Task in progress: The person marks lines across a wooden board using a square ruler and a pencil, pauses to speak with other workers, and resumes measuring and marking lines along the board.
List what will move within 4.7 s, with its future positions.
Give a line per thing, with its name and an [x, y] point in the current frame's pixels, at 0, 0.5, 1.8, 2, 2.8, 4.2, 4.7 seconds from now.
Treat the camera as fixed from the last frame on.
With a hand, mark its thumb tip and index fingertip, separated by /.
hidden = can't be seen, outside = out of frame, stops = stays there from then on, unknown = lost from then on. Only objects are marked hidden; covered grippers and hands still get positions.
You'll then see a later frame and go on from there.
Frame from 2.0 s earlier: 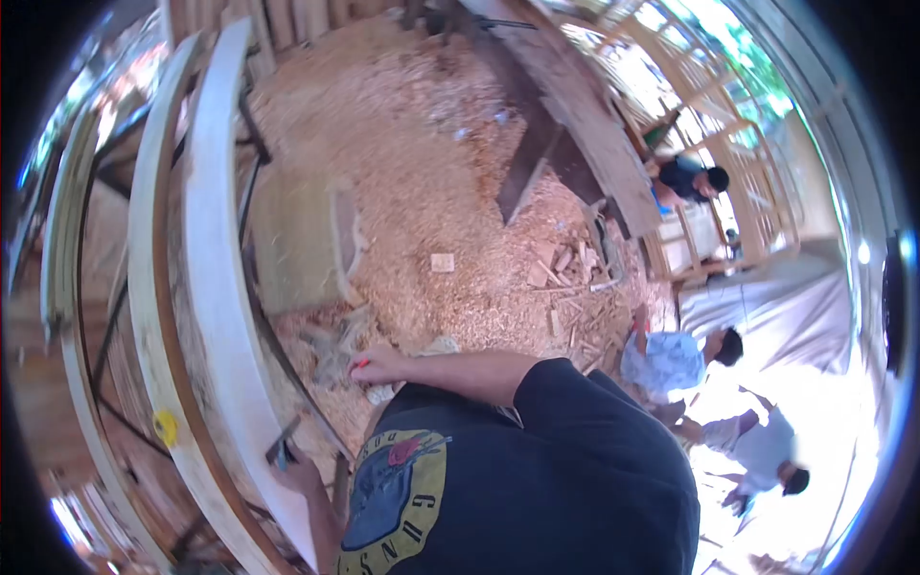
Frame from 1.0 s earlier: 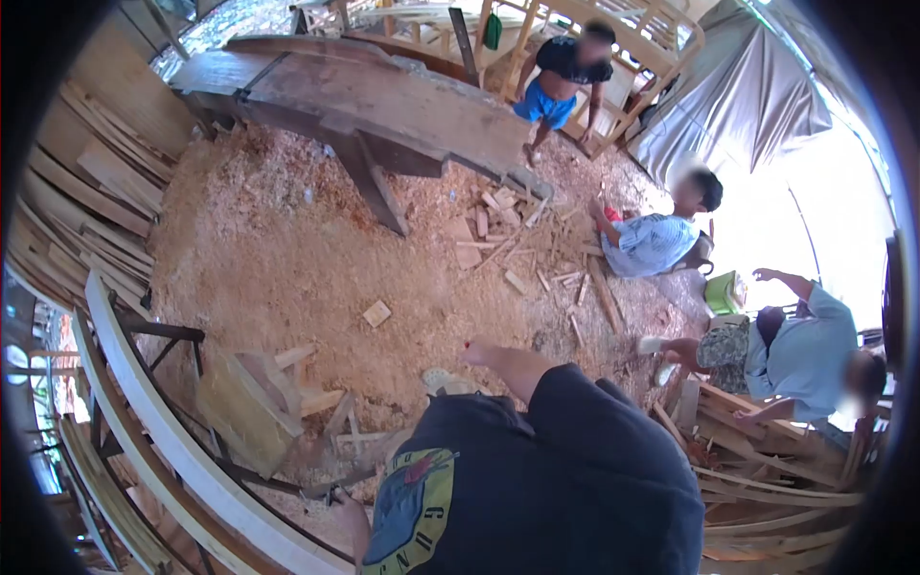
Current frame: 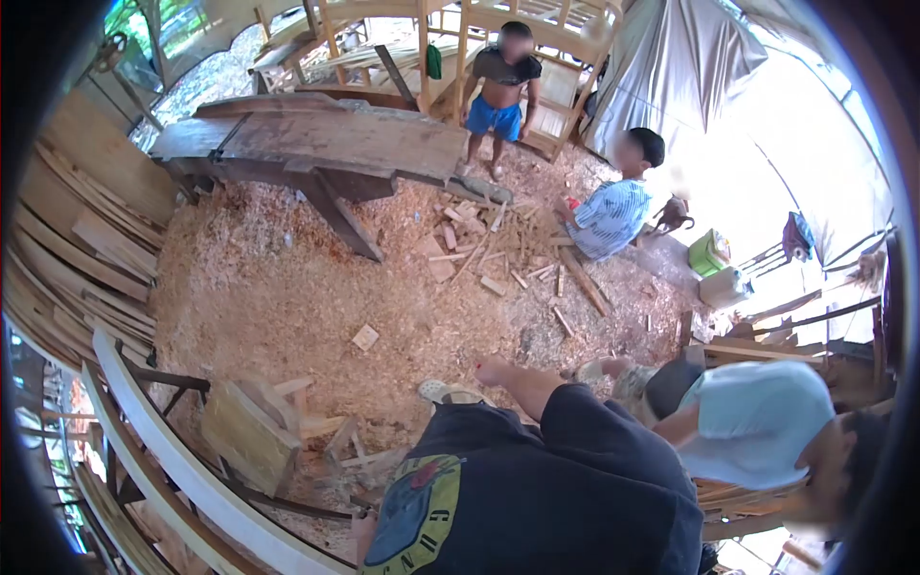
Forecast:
metal combination square: [362, 505] [388, 511] [412, 450] [412, 453] [430, 462] [425, 354] [417, 434]
red pencil: [479, 365] [502, 377] [545, 327] [534, 330] [536, 321] [543, 256] [544, 313]
left hand: [373, 508]/[370, 509] [400, 515]/[397, 518] [426, 462]/[415, 461] [427, 462]/[416, 461] [442, 468]/[429, 469] [435, 358]/[422, 349] [427, 438]/[410, 430]
right hand: [476, 372]/[476, 372] [497, 384]/[496, 382] [544, 335]/[544, 337] [533, 336]/[532, 336] [535, 326]/[534, 328] [534, 263]/[531, 229] [548, 321]/[543, 319]

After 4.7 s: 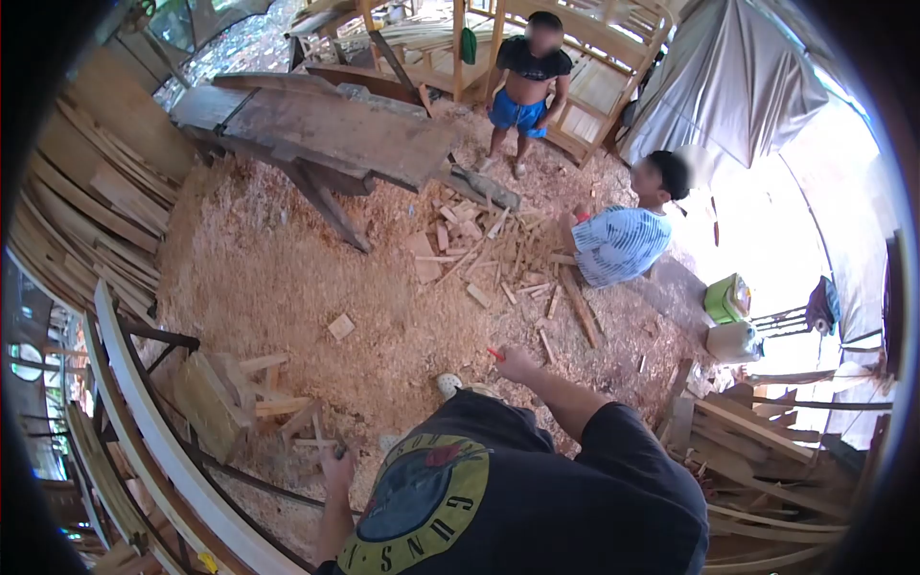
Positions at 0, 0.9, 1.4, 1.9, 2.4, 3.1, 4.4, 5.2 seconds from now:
metal combination square: [339, 446] [347, 452] [350, 465] [350, 459] [350, 457] [348, 455] [355, 457] [349, 466]
red pencil: [496, 354] [435, 275] [479, 347] [513, 354] [501, 345] [504, 351] [506, 358] [492, 351]
left hand: [347, 452]/[335, 440] [350, 459]/[346, 454] [355, 468]/[347, 466] [355, 465]/[349, 462] [358, 463]/[357, 461] [358, 463]/[352, 460] [366, 467]/[359, 465] [363, 475]/[352, 469]
right hand: [497, 364]/[495, 359] [452, 264]/[427, 221] [488, 354]/[484, 349] [519, 376]/[521, 374] [503, 366]/[503, 364] [510, 376]/[510, 372] [509, 373]/[512, 378] [501, 372]/[501, 368]

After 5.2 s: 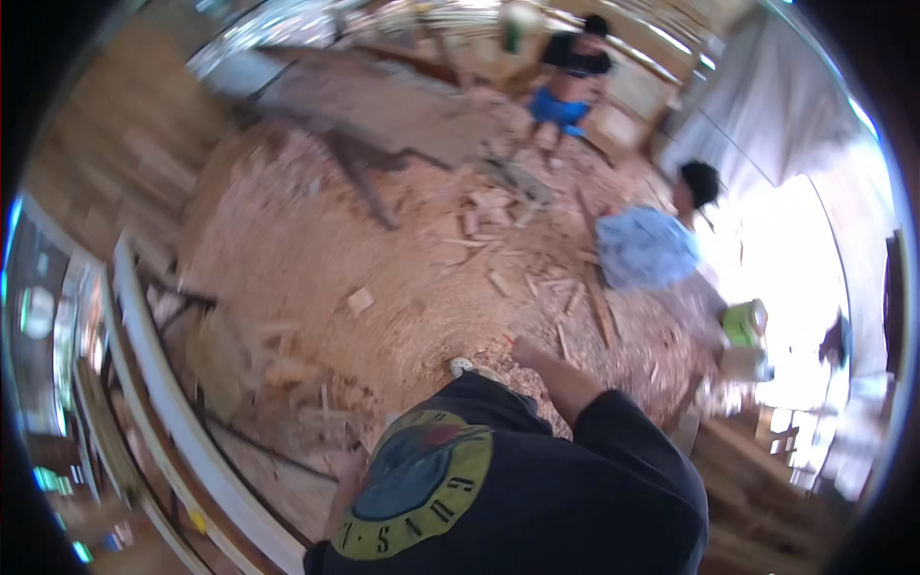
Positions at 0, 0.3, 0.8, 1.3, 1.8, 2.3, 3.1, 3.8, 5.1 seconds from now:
metal combination square: [352, 438] [356, 453] [327, 479] [249, 498] [260, 514] [257, 510] [252, 514] stops
red pencil: [509, 339] [513, 348] [435, 323] [411, 367] [358, 369] [273, 388] [263, 493] stops
left hand: [365, 449]/[355, 442] [363, 453]/[357, 451] [333, 480]/[330, 477] [264, 505]/[246, 501] [273, 519]/[259, 518] [270, 515]/[258, 515] [268, 516]/[251, 518] stops
right hand: [515, 361]/[516, 358] [516, 369]/[515, 366] [441, 340]/[442, 342] [419, 382]/[424, 383] [364, 380]/[370, 377] [277, 399]/[279, 391] [265, 501]/[267, 498] stops

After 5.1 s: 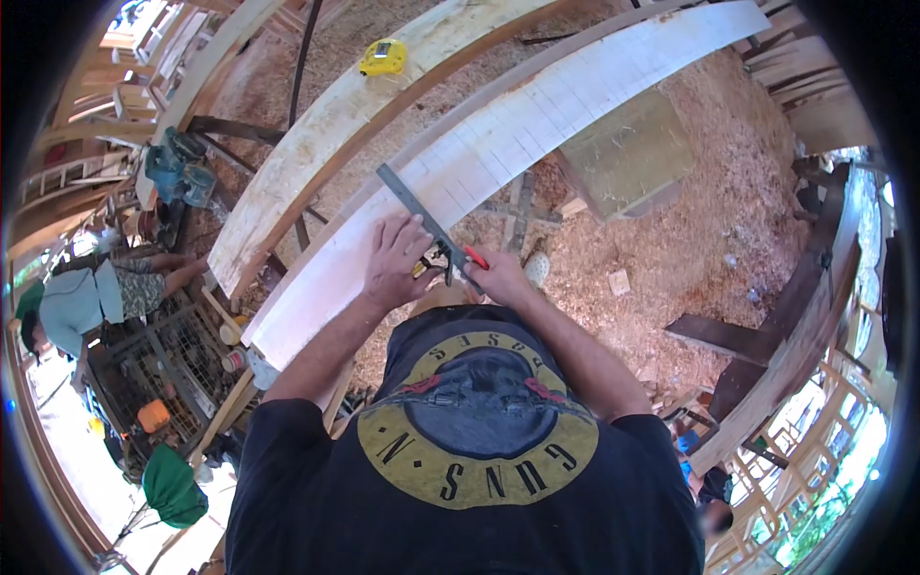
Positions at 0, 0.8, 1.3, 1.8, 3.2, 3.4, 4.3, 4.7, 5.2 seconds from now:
red pencil: [476, 257] [446, 184] [431, 183] [443, 209] [452, 195] [460, 221] [458, 230] [464, 233] [455, 219]
right hand: [468, 264]/[465, 248] [422, 183]/[418, 176] [412, 181]/[407, 172] [428, 205]/[419, 193] [432, 195]/[425, 183] [443, 218]/[437, 206] [442, 227]/[438, 216] [446, 229]/[443, 221] [438, 217]/[432, 203]

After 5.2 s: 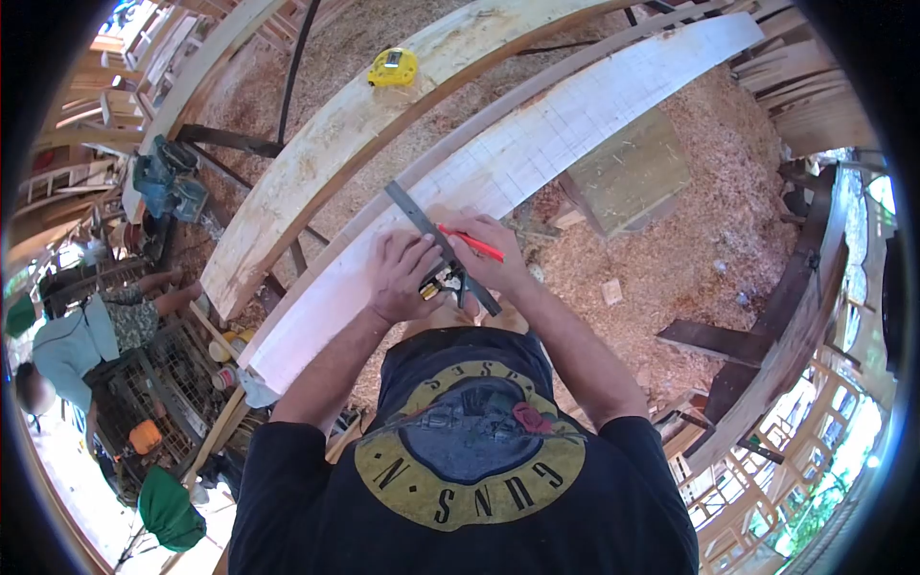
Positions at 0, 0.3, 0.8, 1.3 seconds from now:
red pencil: [471, 241] [474, 250] [476, 242] [522, 285]
right hand: [454, 239]/[448, 225] [455, 246]/[451, 237] [457, 240]/[452, 225] [502, 282]/[495, 271]

